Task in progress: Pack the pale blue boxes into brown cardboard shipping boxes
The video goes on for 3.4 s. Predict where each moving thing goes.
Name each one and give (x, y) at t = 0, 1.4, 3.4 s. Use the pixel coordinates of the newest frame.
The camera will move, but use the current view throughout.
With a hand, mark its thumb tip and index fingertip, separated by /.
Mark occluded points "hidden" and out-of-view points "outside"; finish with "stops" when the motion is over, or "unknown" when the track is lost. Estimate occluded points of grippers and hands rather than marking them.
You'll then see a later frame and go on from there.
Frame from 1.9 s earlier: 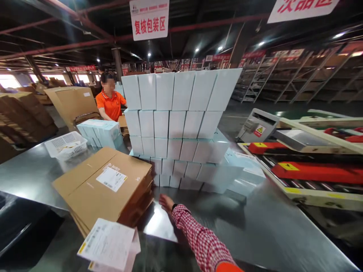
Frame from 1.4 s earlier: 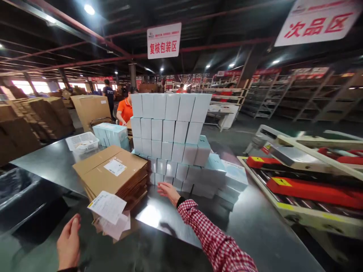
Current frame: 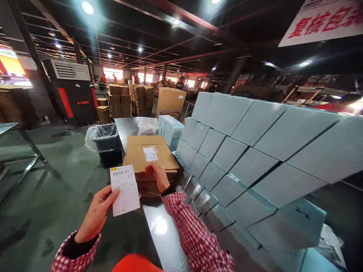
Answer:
white barcode slip: (125, 190) (128, 219) (88, 180)
white barcode slip: (125, 188) (125, 188) (116, 178)
left hand: (120, 188)/(124, 182) (125, 221)/(127, 213) (84, 180)/(85, 186)
right hand: (147, 162)/(141, 169) (134, 197)/(137, 197) (118, 177)/(117, 182)

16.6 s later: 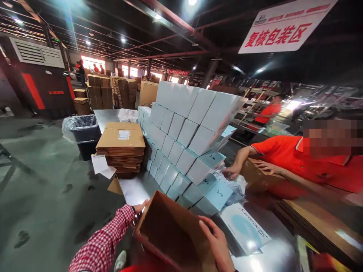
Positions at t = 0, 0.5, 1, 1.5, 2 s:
brown cardboard shipping box: (173, 238) (161, 225) (167, 229) (172, 234) (168, 230)
pale blue beauty product box: (244, 229) (244, 229) (242, 231) (245, 244) hidden
right hand: (199, 219)/(196, 217) (192, 219)/(192, 214) (246, 245)/(241, 249) (249, 262)/(246, 264) unknown

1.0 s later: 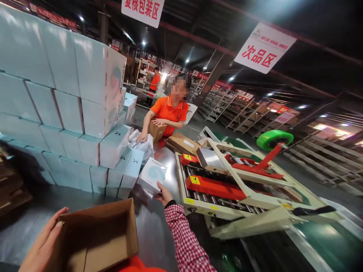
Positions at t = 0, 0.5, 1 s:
brown cardboard shipping box: (93, 239) (100, 237) (95, 238)
pale blue beauty product box: (152, 176) (155, 184) hidden
right hand: (156, 181)/(155, 185) (159, 191)/(159, 191) unknown

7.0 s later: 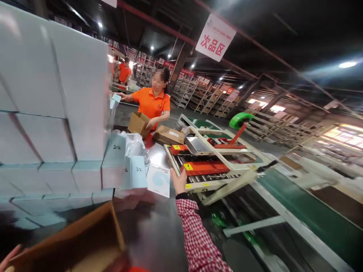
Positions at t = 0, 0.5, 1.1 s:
pale blue beauty product box: (159, 180) (168, 179) (108, 259)
right hand: (169, 168)/(172, 164) (177, 182)/(171, 182) (128, 262)/(114, 228)

